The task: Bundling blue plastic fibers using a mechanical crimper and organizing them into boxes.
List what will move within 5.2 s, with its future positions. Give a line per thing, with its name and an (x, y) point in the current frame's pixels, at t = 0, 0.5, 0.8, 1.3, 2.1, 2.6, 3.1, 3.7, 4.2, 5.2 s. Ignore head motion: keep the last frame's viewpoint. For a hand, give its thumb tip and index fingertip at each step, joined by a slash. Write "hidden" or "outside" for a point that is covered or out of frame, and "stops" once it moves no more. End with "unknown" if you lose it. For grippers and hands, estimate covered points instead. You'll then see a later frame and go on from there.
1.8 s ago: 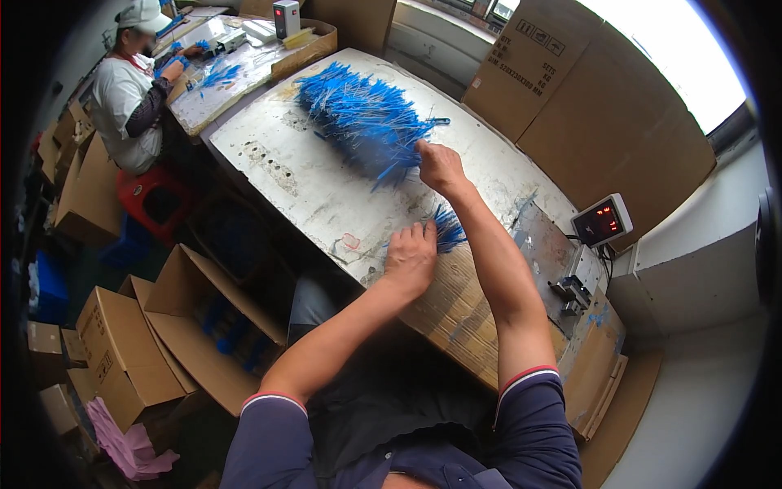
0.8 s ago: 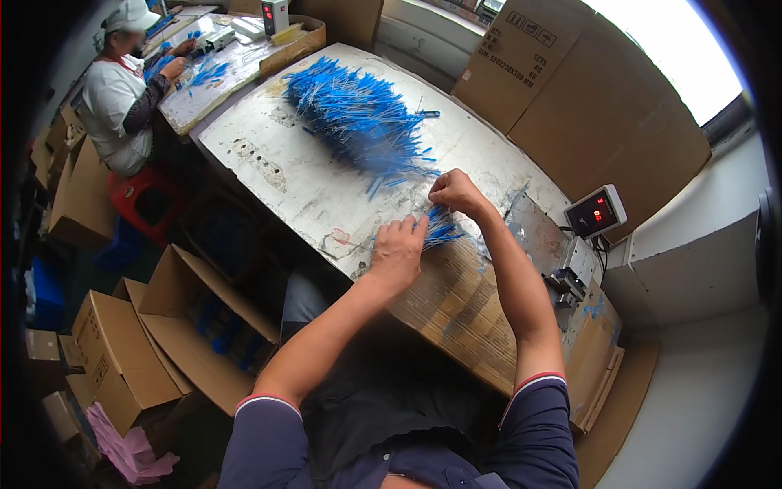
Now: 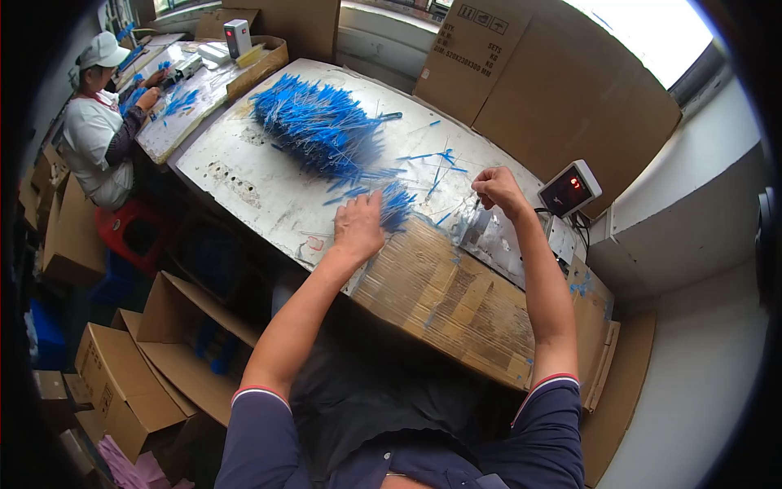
bundle of blue-tipped fibers: hidden hidden hidden hidden hidden hidden (497, 256) (515, 242) (483, 250) (498, 238)
left hand: (381, 230)/(379, 193) (397, 220)/(394, 179) (456, 221)/(458, 195) (455, 240)/(458, 235) (463, 246)/(467, 231) (467, 289)/(469, 285) (437, 226)/(439, 219) (454, 223)/(459, 220) (462, 239)/(476, 238) (488, 237)/(487, 236)
right hand: (476, 186)/(476, 189) (501, 187)/(496, 183) (518, 200)/(510, 195) (508, 245)/(504, 237) (497, 283)/(494, 277) (482, 297)/(477, 282) (487, 272)/(481, 266) (510, 238)/(502, 232) (477, 253)/(471, 256) (491, 241)/(484, 237)

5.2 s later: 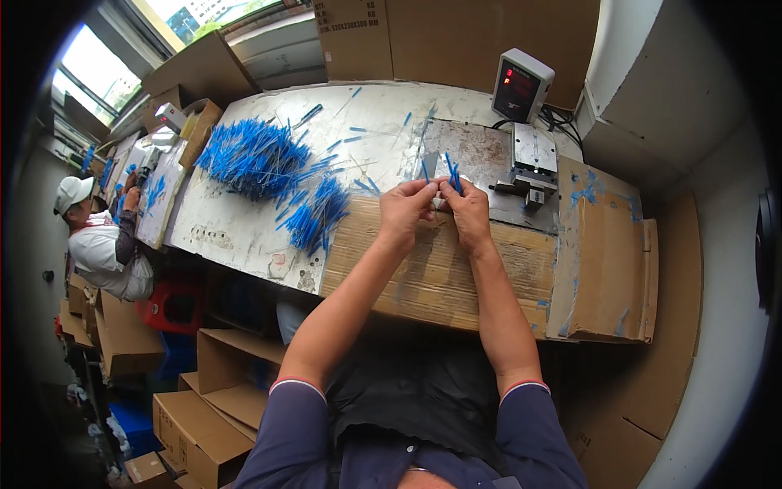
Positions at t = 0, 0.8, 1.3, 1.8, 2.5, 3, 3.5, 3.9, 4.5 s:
left hand: (436, 183)/(438, 181) (368, 189)/(375, 185) (421, 199)/(428, 195) (421, 166)/(421, 148) (441, 174)/(439, 162) (438, 178)/(441, 167) (392, 152)/(394, 147) (431, 222)/(446, 213) (365, 138)/(365, 132)
right hand: (445, 185)/(438, 184) (455, 181)/(447, 181) (441, 193)/(436, 197) (453, 184)/(447, 183) (439, 186)/(440, 185) (440, 187)/(438, 189) (432, 191)/(429, 196) (441, 186)/(430, 189) (430, 190)/(431, 198)

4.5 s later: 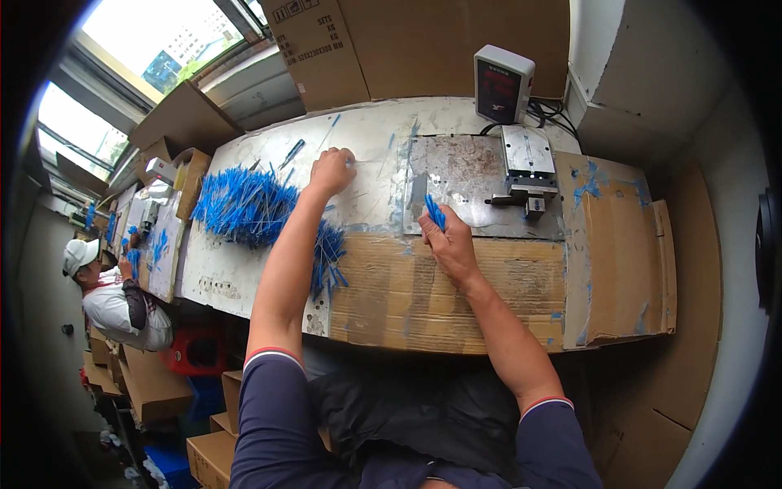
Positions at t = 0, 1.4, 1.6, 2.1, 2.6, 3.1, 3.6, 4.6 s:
bundle of blue-tipped fibers: (436, 215) (474, 190) (462, 197) (479, 193) (481, 188) (480, 192) (468, 214) (441, 223)
left hand: (351, 168)/(351, 161) (414, 161)/(414, 154) (390, 163)/(382, 160) (383, 162)/(380, 158) (408, 164)/(403, 162) (460, 211)/(452, 208) (326, 137)/(325, 137) (414, 257)/(409, 252)
right hand: (421, 218)/(424, 225) (459, 194)/(453, 196) (450, 199)/(446, 201) (465, 194)/(458, 194) (470, 192)/(464, 189) (467, 196)/(461, 192) (453, 211)/(448, 213) (428, 222)/(423, 222)

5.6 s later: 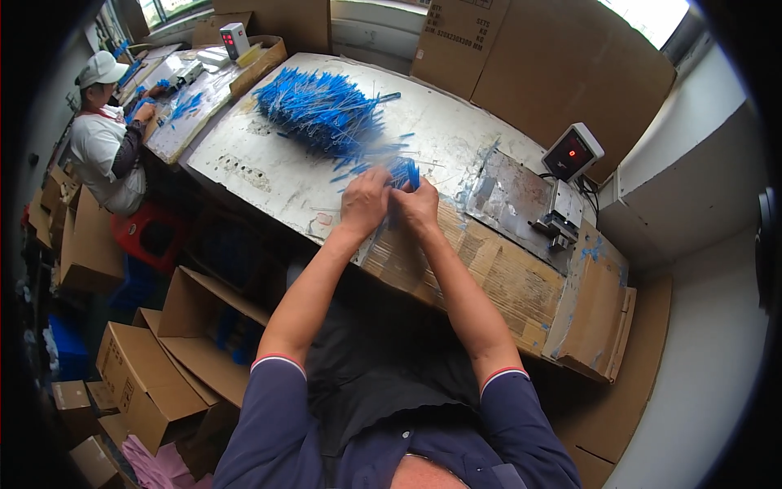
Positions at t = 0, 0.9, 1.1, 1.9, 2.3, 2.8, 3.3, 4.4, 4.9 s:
bundle of blue-tipped fibers: (407, 177) (456, 207) (457, 212) (433, 228) (443, 225) (475, 217) (470, 217) (463, 216) (462, 216)
left hand: (387, 188)/(388, 179) (419, 224)/(420, 210) (422, 228)/(425, 211) (418, 215)/(423, 205) (431, 209)/(434, 194) (370, 178)/(365, 166) (357, 158)/(362, 150) (373, 167)/(361, 160) (360, 164)/(353, 161)
right hand: (393, 192)/(404, 192) (426, 210)/(436, 206) (428, 213)/(434, 212) (437, 231)/(432, 216) (428, 227)/(429, 216) (460, 220)/(457, 214) (454, 222)/(453, 217) (448, 221)/(447, 218) (447, 222)/(446, 219)

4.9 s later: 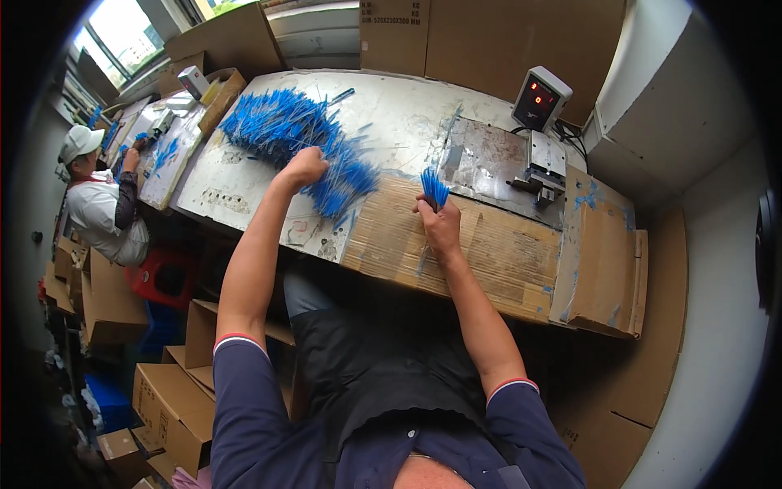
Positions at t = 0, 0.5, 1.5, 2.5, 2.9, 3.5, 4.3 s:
bundle of blue-tipped fibers: (434, 192) (437, 193) (333, 196) (329, 197) (330, 196) (332, 195) (345, 223)
small bunch of blue and clear fibers: hidden hidden hidden (313, 137) (313, 134) (295, 147) (342, 191)
left hand: (326, 167)/(321, 165) (334, 165)/(326, 152) (343, 165)/(331, 155) (323, 157)/(317, 148) (316, 150)/(310, 139) (306, 156)/(302, 153) (356, 194)/(354, 194)
right hand: (420, 201)/(418, 199) (425, 201)/(422, 200) (354, 192)/(338, 176) (351, 196)/(338, 183) (351, 196)/(338, 183) (351, 193)/(342, 182) (365, 208)/(356, 200)

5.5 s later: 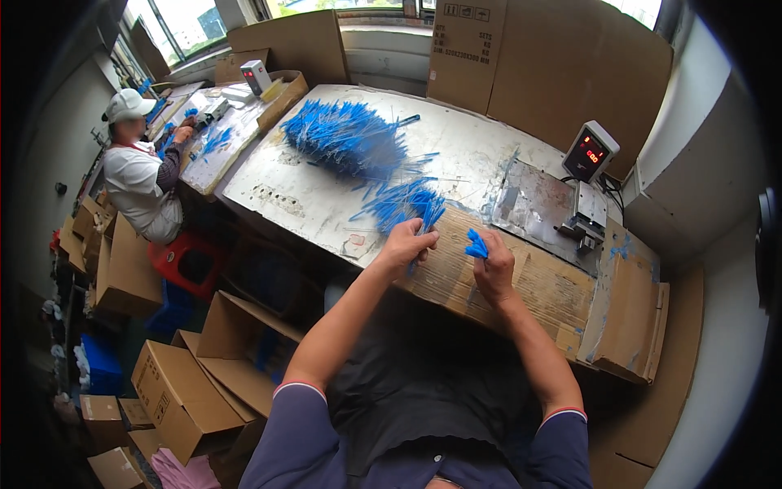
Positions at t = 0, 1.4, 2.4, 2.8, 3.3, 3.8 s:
bundle of blue-tipped fibers: (477, 246) (514, 232) (504, 224) (506, 217) (511, 212) (565, 215)
small bunch of blue and clear fibers: (429, 218) (486, 221) (477, 219) stops
left hand: (438, 235)/(434, 235) (482, 241)/(473, 228) (480, 234)/(483, 229) (479, 238)/(481, 230) (479, 240)/(481, 237) (478, 237)/(478, 237)
right hand: (476, 249)/(473, 237) (491, 229)/(493, 230) (482, 222)/(486, 222) (486, 217)/(487, 221) (492, 214)/(493, 219) (550, 208)/(541, 212)

